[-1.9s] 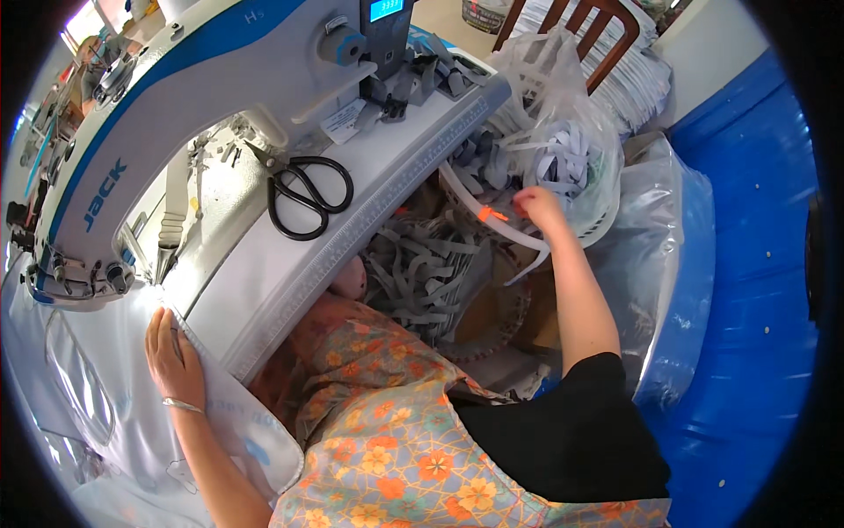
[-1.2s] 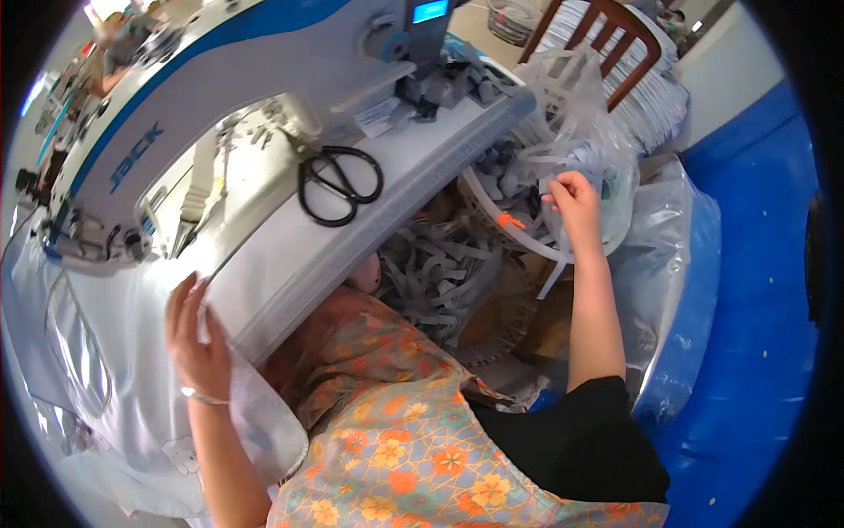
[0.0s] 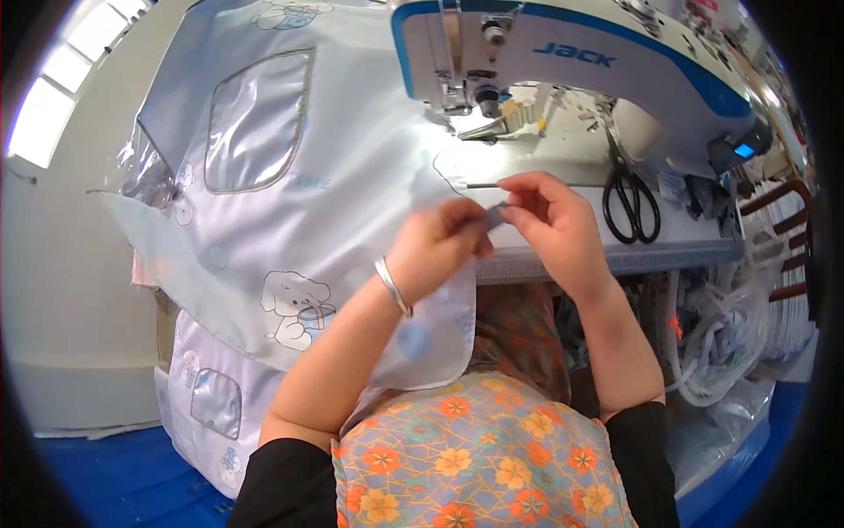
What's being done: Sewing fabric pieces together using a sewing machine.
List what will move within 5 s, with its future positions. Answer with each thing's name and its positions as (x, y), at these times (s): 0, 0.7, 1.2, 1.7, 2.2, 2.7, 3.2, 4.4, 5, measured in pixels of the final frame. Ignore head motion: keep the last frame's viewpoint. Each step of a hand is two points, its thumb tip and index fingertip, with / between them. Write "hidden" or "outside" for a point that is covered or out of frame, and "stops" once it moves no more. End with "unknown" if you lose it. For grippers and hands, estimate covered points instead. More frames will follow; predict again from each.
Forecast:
pale lavender cartoon-print fabric piece: (316, 198) (317, 195) (311, 177) (317, 177) (303, 166) (313, 171) (317, 174) (314, 165) (305, 136)
short gray strap: (492, 218) (408, 154) hidden hidden hidden (401, 132) (416, 131) stops
small white care label: hidden hidden hidden hidden (662, 188) (526, 173) (449, 152) (416, 111) (416, 111)
left hand: (484, 225)/(490, 224) (443, 180)/(453, 162) (443, 167)/(449, 152) (429, 168)/(433, 163) (424, 159)/(433, 145) (439, 156)/(439, 152) (430, 154)/(432, 150) (296, 292)/(308, 265) (284, 240)/(302, 214)
right hand: (504, 211)/(506, 205) (469, 159)/(471, 154) (479, 155)/(470, 146) (575, 161)/(576, 156) (667, 191)/(669, 192) (548, 181)/(549, 177) (483, 170)/(470, 157) (473, 186)/(455, 168) (469, 190)/(450, 171)

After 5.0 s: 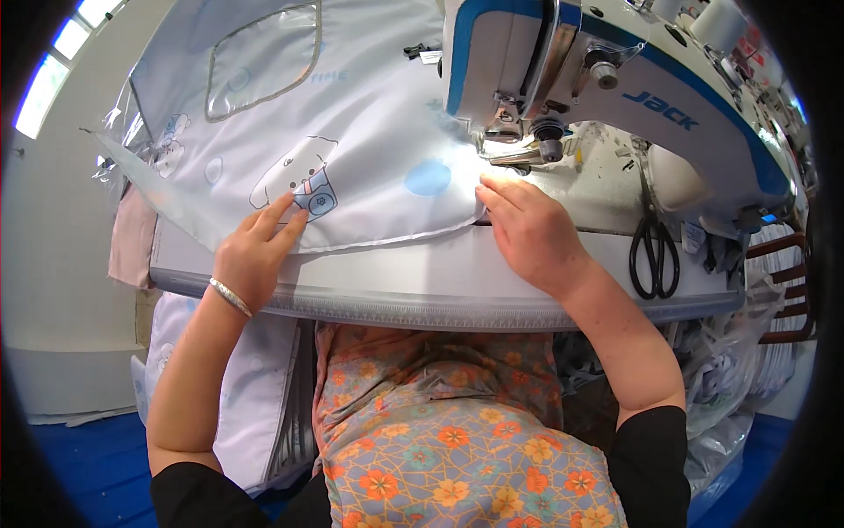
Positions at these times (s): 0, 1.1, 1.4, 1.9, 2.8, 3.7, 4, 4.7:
pale lavender cartoon-print fabric piece: (316, 125) (322, 147) (326, 122) (288, 220) (326, 212) (325, 154) (323, 152) (304, 144)
left hand: (278, 244)/(301, 216) (463, 285)/(469, 276) (354, 206)/(336, 194) (199, 463)/(184, 459) (456, 228)/(478, 177) (453, 223)/(463, 202) (463, 214)/(479, 193) (438, 170)/(444, 167)
right hand: (497, 214)/(481, 191) (501, 229)/(485, 205) (499, 223)/(482, 209) (421, 344)/(399, 318) (455, 426)/(433, 418) (471, 308)/(460, 302) (470, 304)/(463, 300) (488, 273)/(472, 256)

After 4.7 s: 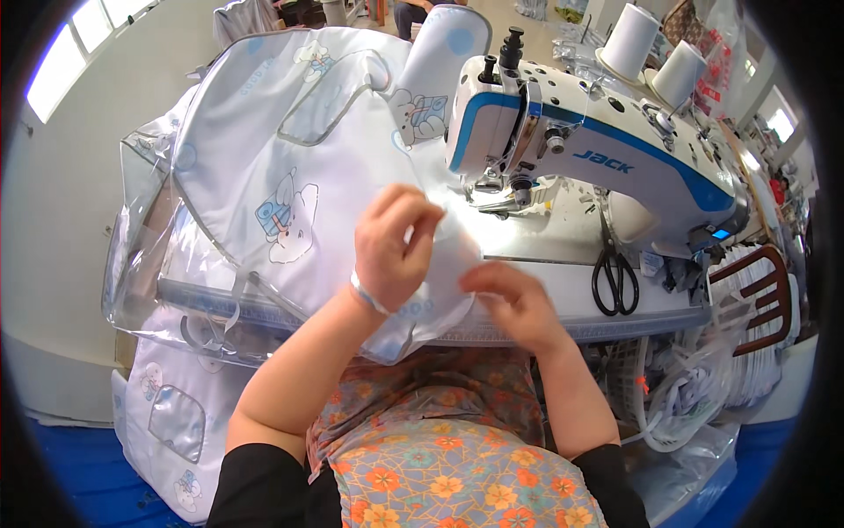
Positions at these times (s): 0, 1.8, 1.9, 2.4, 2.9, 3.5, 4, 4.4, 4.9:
black-handled scissors: (612, 267) (536, 281) (571, 287) (609, 277) stops
left hand: (434, 219)/(439, 216) (465, 216)/(467, 210) (459, 207)/(457, 208) (451, 204)/(449, 206) (454, 205)/(452, 206) (456, 204)/(453, 202) (459, 203)/(456, 200) (463, 201)/(466, 188) (463, 211)/(465, 208)
right hand: (471, 300)/(459, 286) (544, 249)/(504, 277) (563, 276)/(550, 273) (611, 290)/(621, 263) (607, 278)/(614, 252) (483, 214)/(488, 204) (480, 207)/(484, 201) (489, 213)/(490, 214) (513, 224)/(509, 222)

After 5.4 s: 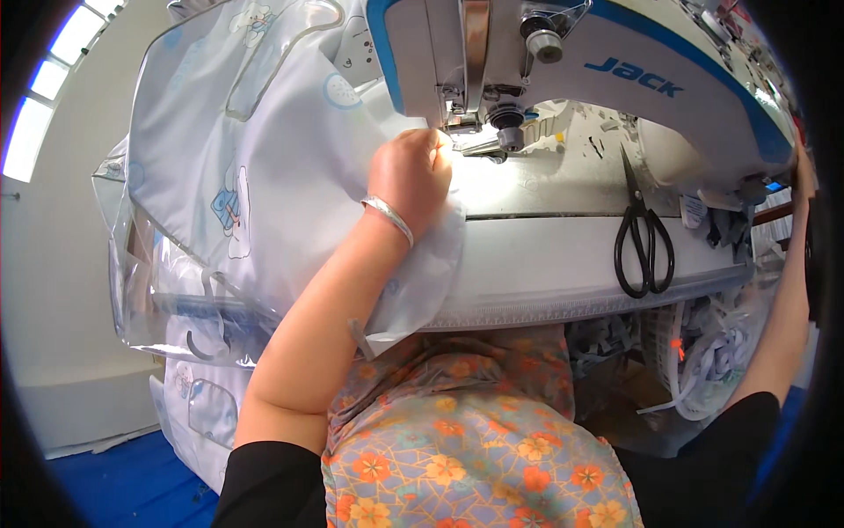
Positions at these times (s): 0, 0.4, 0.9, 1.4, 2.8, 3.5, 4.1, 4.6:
left hand: (436, 156)/(434, 154) (428, 150)/(424, 151) (428, 151)/(421, 153) (428, 148)/(423, 152) (443, 145)/(439, 140) (472, 187)/(478, 183) (482, 210)/(487, 199) (456, 202)/(437, 173)

